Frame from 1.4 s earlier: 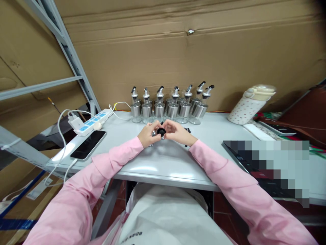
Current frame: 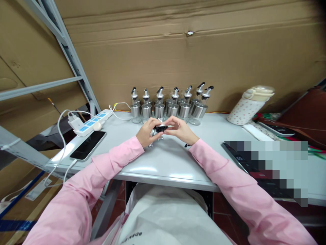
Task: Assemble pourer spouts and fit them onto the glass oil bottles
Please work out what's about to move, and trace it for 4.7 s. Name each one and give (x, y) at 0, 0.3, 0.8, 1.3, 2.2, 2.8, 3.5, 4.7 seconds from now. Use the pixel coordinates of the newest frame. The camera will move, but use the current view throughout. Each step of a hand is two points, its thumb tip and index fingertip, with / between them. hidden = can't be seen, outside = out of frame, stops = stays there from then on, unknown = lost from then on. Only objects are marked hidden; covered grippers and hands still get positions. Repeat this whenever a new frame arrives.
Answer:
silver pourer spout with black stopper: (160, 129) (158, 126) (157, 130) (158, 130) (157, 128) (155, 124) (156, 123) (159, 127)
left hand: (163, 133)/(163, 125) (159, 130)/(161, 125) (159, 134)/(161, 129) (157, 134)/(163, 128) (156, 131)/(160, 126) (157, 126)/(158, 122) (157, 127)/(159, 123) (160, 131)/(163, 127)
right hand: (164, 132)/(166, 126) (172, 123)/(168, 123) (188, 126)/(183, 126) (175, 130)/(169, 125) (174, 131)/(168, 128) (173, 132)/(167, 130) (171, 133)/(166, 131) (189, 141)/(186, 142)

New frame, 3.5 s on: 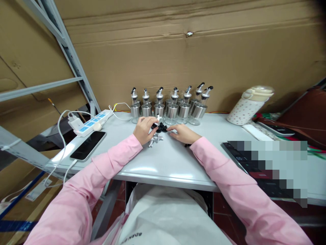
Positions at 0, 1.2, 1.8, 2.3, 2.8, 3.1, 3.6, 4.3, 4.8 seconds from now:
silver pourer spout with black stopper: (156, 123) (159, 127) (159, 128) (159, 128) (159, 128) (159, 129) (158, 132) (161, 133) (161, 134)
black spout flip lever: hidden hidden hidden (181, 130) (180, 130) (176, 128) (168, 131) (167, 133) (167, 133)
left hand: (157, 127)/(158, 123) (160, 131)/(162, 127) (160, 132)/(162, 128) (161, 132)/(162, 128) (161, 132)/(162, 128) (163, 135)/(162, 129) (156, 134)/(162, 131) (157, 139)/(163, 137) (164, 139)/(162, 132)
right hand: (171, 134)/(166, 131) (189, 141)/(186, 142) (182, 138)/(182, 139) (182, 130)/(181, 131) (182, 131)/(180, 132) (176, 128)/(175, 129) (172, 135)/(171, 132) (170, 136)/(171, 133) (170, 135)/(166, 129)

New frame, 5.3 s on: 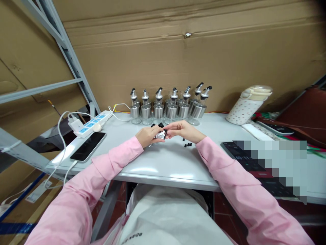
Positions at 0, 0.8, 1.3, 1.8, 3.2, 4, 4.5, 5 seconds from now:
silver pourer spout with black stopper: (160, 135) (160, 135) (160, 136) (159, 137) (157, 136) (160, 136) (159, 132) (169, 116)
black spout flip lever: (165, 134) (164, 134) (164, 135) (164, 137) (161, 133) (163, 136) (162, 132) (173, 117)
left hand: (165, 142)/(163, 132) (164, 141)/(161, 132) (165, 146)/(159, 135) (165, 146)/(159, 135) (162, 139)/(157, 135) (161, 139)/(160, 135) (161, 136)/(161, 132) (135, 98)/(130, 91)
right hand: (166, 134)/(162, 130) (166, 135)/(162, 130) (166, 136)/(162, 131) (167, 138)/(163, 133) (163, 136)/(162, 132) (165, 138)/(164, 132) (164, 133)/(163, 128) (176, 115)/(177, 116)

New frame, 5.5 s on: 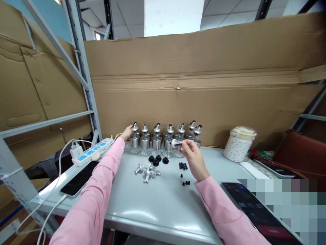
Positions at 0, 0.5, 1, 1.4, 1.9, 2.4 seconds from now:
silver pourer spout with black stopper: (175, 143) (188, 148) (185, 152) (173, 157) (175, 164) (173, 169)
glass oil bottle with steel sleeve: hidden (119, 121) (166, 183) (170, 187) (171, 192) (171, 193)
left hand: (139, 129)/(137, 127) (110, 106)/(107, 104) (173, 170)/(171, 154) (184, 177)/(175, 158) (186, 185)/(185, 183) (184, 185)/(182, 187)
right hand: (183, 142)/(183, 144) (198, 138)/(197, 144) (188, 140)/(194, 145) (174, 140)/(179, 141) (175, 148)/(178, 145) (171, 156)/(177, 160)

